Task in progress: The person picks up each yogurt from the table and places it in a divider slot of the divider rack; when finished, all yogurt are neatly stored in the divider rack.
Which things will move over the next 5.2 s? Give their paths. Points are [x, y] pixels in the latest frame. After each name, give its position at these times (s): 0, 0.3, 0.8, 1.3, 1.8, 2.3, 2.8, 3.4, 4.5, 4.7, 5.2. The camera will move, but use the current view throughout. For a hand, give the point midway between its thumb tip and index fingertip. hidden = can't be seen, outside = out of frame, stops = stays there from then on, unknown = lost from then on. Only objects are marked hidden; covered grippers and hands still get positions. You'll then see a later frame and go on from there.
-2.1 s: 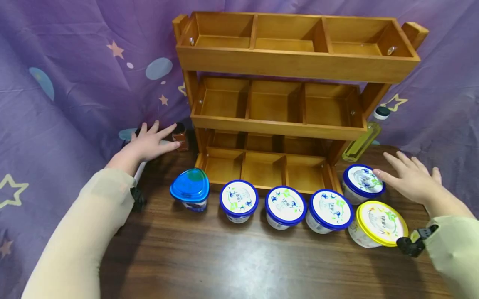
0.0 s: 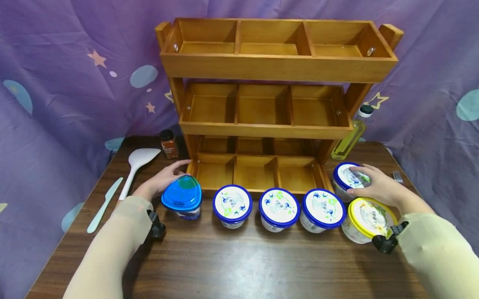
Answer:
white yogurt tub with blue-rimmed lid: [352, 181] [350, 180] [357, 170] [349, 164] [333, 162] [315, 165] [309, 169] [305, 170] stops
right hand: [352, 178] [351, 179] [358, 168] [351, 164] [338, 163] [319, 164] [312, 168] [307, 170] [327, 173] [335, 177] [352, 190]

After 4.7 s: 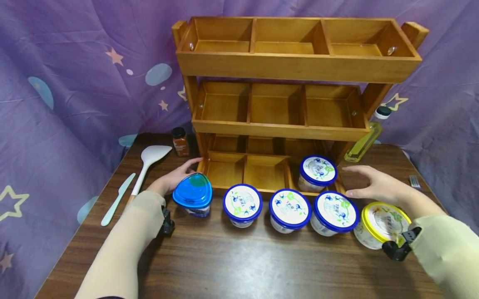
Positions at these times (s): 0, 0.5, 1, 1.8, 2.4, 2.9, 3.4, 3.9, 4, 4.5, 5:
white yogurt tub with yellow-rimmed lid: [382, 226] [382, 226] [382, 226] [383, 224] [380, 218] [378, 217] [379, 216] [380, 213] [381, 210] [384, 185] [371, 168]
right hand: [348, 180] [366, 193] [377, 205] [381, 209] [380, 207] [380, 207] [382, 209] [382, 209] [384, 206] [390, 184] [374, 171]

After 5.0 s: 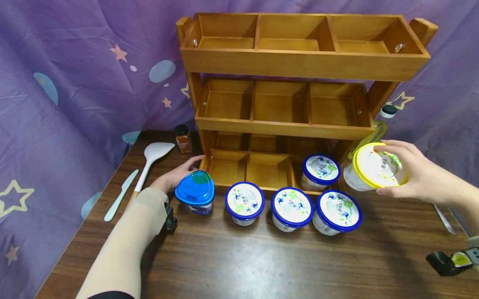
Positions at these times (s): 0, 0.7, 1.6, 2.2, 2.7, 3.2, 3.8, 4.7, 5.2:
white yogurt tub with yellow-rimmed lid: [376, 168] [322, 167] [283, 166] [279, 165] [273, 166] stops
right hand: [379, 171] [327, 171] [287, 168] [283, 166] [276, 168] [275, 170] [276, 169] [300, 173] [321, 186]

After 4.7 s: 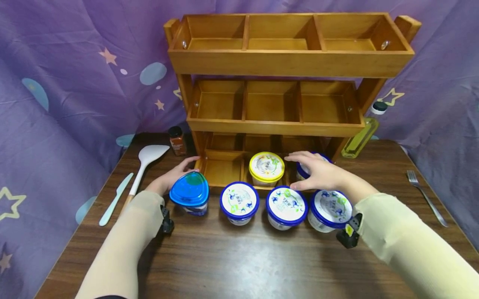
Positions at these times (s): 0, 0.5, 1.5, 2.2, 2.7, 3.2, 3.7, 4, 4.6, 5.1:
white yogurt tub with blue-rimmed lid: [331, 211] [331, 211] [330, 210] [330, 209] [330, 208] [333, 198] [327, 181] [316, 171] [275, 160] [249, 158]
right hand: [293, 171] [314, 184] [327, 204] [330, 210] [330, 208] [334, 199] [330, 183] [320, 174] [279, 160] [254, 158]

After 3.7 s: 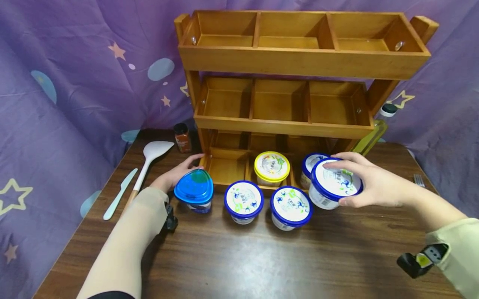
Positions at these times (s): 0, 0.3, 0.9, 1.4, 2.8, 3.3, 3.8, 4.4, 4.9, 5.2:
white yogurt tub with blue-rimmed lid: [335, 183] [325, 173] [283, 160] [256, 157] [228, 161] [226, 164] stops
right hand: [337, 185] [327, 176] [286, 160] [261, 157] [234, 161] [231, 163] [230, 166] [231, 165] [238, 163] [256, 167]

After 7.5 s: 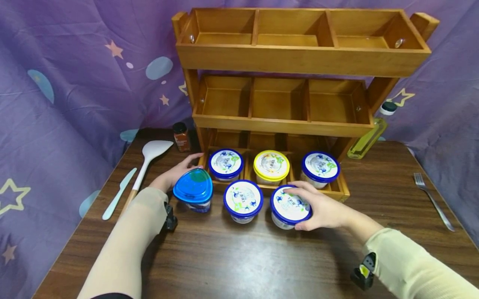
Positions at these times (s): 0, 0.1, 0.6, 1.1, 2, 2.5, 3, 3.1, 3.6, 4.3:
white yogurt tub with blue-rimmed lid: [291, 208] [292, 206] [304, 196] [322, 160] [354, 107] [349, 106] [344, 99] stops
right hand: [295, 207] [296, 207] [307, 197] [326, 164] [358, 118] [350, 116] [344, 108] [345, 107] [347, 106] [355, 120]

